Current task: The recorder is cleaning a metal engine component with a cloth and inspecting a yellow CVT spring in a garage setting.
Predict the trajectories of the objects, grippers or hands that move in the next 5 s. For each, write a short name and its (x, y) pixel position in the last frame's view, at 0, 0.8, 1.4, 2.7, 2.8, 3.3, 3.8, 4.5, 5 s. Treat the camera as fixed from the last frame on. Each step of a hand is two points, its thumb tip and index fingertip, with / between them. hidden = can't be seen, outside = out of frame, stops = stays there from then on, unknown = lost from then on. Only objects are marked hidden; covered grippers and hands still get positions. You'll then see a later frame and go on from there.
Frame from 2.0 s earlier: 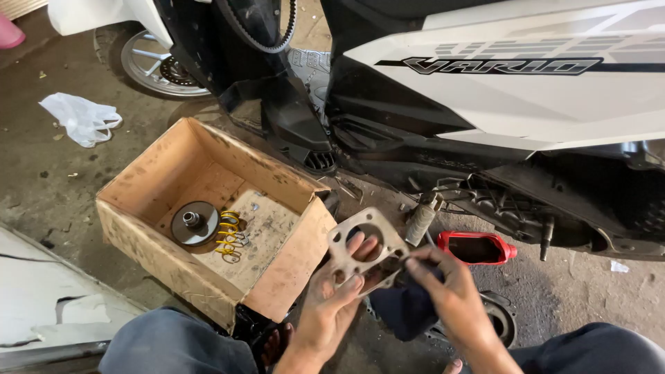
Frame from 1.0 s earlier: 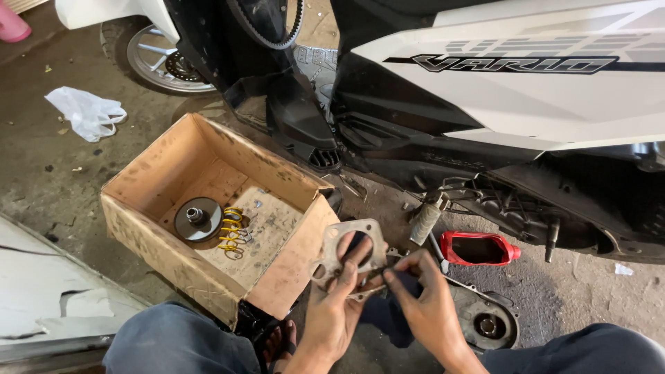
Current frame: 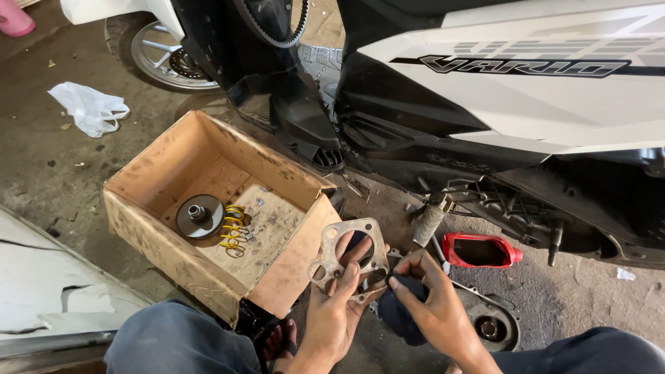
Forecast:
flat metal engine gasket: (351, 259) (356, 261) (364, 266) (367, 270) (361, 264) (361, 266) (360, 261) (359, 263) (367, 262)
dark navy cloth: (401, 310) (400, 311) (400, 313) (405, 305) (409, 299) (407, 299) (423, 294) (408, 302) (409, 316)
left hand: (355, 271)/(351, 232) (360, 273)/(358, 238) (372, 277)/(377, 249) (376, 283)/(375, 253) (365, 275)/(363, 245) (369, 277)/(368, 250) (368, 273)/(370, 250) (373, 275)/(372, 257) (383, 280)/(382, 266)
right hand: (395, 286)/(399, 276) (394, 285)/(400, 281) (400, 281)/(395, 274) (401, 268)/(402, 276) (396, 278)/(396, 268) (400, 281)/(397, 270) (437, 262)/(435, 254) (394, 289)/(404, 281) (396, 285)/(397, 264)

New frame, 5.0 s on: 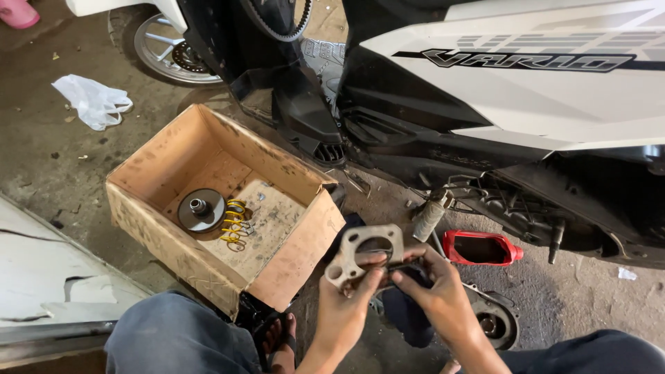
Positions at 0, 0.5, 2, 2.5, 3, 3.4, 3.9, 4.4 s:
flat metal engine gasket: (368, 258) (376, 265) (369, 256) (374, 260) (383, 267) (385, 254) (371, 257) (368, 263)
dark navy cloth: (408, 312) (416, 302) (422, 288) (407, 305) (418, 302) (416, 298) (404, 300) (395, 309)
left hand: (383, 275)/(382, 261) (391, 282)/(397, 263) (378, 273)/(380, 260) (379, 278)/(383, 264) (391, 288)/(393, 275) (387, 282)/(376, 245) (381, 277)/(388, 263) (378, 280)/(389, 269)
right hand: (396, 281)/(397, 261) (398, 276)/(402, 255) (435, 253)/(434, 241) (392, 284)/(393, 266) (407, 270)/(411, 255) (414, 263)/(413, 261) (394, 270)/(402, 253) (407, 254)/(414, 254)

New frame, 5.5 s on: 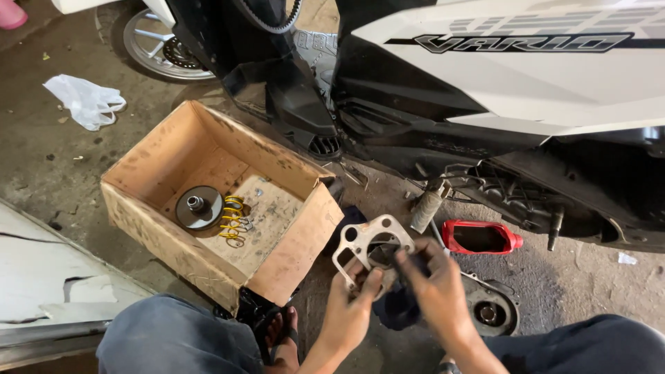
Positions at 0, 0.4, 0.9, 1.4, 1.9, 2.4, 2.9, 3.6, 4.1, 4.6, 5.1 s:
flat metal engine gasket: (372, 255) (368, 243) (342, 253) (352, 262) (352, 259) (342, 256) (339, 256) (345, 257) (352, 260) (351, 258) (356, 261)
dark navy cloth: (399, 301) (403, 292) (375, 321) (392, 309) (391, 297) (380, 299) (373, 310) (381, 298) (388, 308) (394, 316) (392, 311)
left hand: (379, 273)/(388, 257) (360, 259)/(366, 264) (343, 253)/(369, 231) (359, 268)/(379, 250) (359, 264)/(373, 234) (343, 258)/(367, 234) (340, 257)/(366, 240) (345, 259)/(368, 235) (356, 269)/(372, 250) (353, 262)/(374, 236) (364, 268)/(376, 241)
right hand: (397, 259)/(398, 255) (404, 259)/(400, 259) (368, 281)/(369, 286) (387, 262)/(401, 260) (388, 268)/(402, 266) (372, 286)/(384, 282) (365, 292)/(377, 288) (367, 283)/(389, 289) (379, 266)/(400, 277) (389, 280)/(412, 289) (392, 261)/(407, 276)

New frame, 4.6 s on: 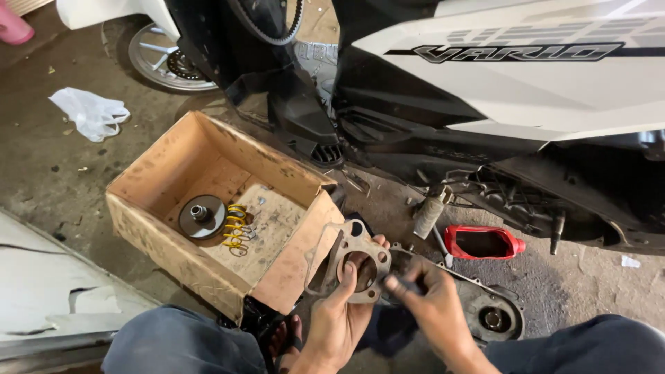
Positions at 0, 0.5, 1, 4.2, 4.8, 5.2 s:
flat metal engine gasket: (349, 262) (354, 264) (360, 270) hidden hidden hidden
dark navy cloth: (393, 320) (391, 314) (406, 294) hidden hidden (441, 291)
yellow CVT coil spring: (236, 229) (236, 229) (236, 229) (236, 229) (249, 160) (257, 174)
left hand: (350, 266)/(371, 240) (362, 272)/(374, 245) (368, 274)/(386, 252) (276, 228)/(267, 211) (294, 199)/(280, 189) (354, 236)/(334, 201)
right hand: (387, 283)/(410, 292) (390, 264)/(405, 279) (411, 244)/(418, 255) unknown

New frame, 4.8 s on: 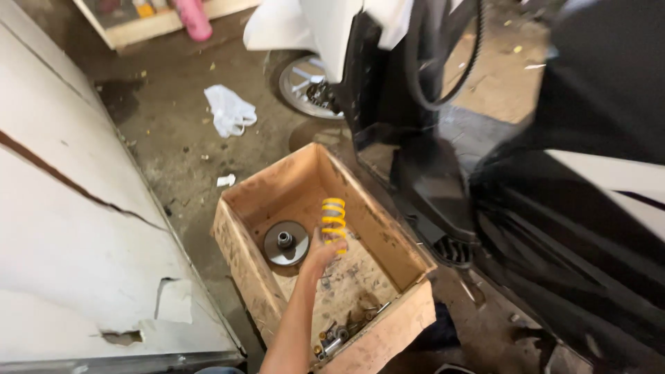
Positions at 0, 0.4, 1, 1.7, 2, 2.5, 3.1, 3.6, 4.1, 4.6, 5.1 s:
yellow CVT coil spring: (334, 226) (451, 372) outside outside outside outside outside outside outside outside outside
left hand: (345, 242)/(332, 227) (420, 317)/(401, 271) outside outside outside outside outside outside outside outside outside

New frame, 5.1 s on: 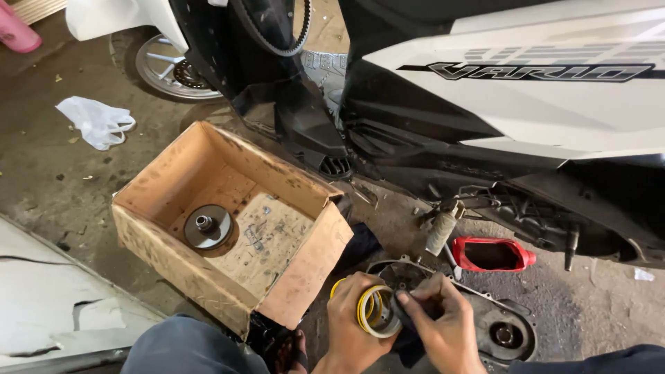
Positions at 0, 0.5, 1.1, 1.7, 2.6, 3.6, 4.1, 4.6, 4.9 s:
dark navy cloth: (410, 326) (402, 337) (424, 307) (414, 304) (413, 317) (411, 320) (409, 315) (410, 306) (409, 326)
left hand: (398, 316)/(385, 293) (399, 313)/(378, 286) (402, 326)/(389, 296) (409, 334)/(398, 301) (400, 335)/(397, 304) (398, 341)/(392, 303) (397, 338)/(386, 306) (402, 333)/(388, 300) (390, 325)/(378, 294)
right hand: (401, 307)/(416, 310) (391, 322)/(405, 323) (404, 294)/(420, 298) (384, 305)/(398, 302) (380, 319)/(396, 313) (380, 323)/(395, 319) (381, 311)/(395, 311) (392, 296)/(407, 299) (393, 307)/(407, 310)

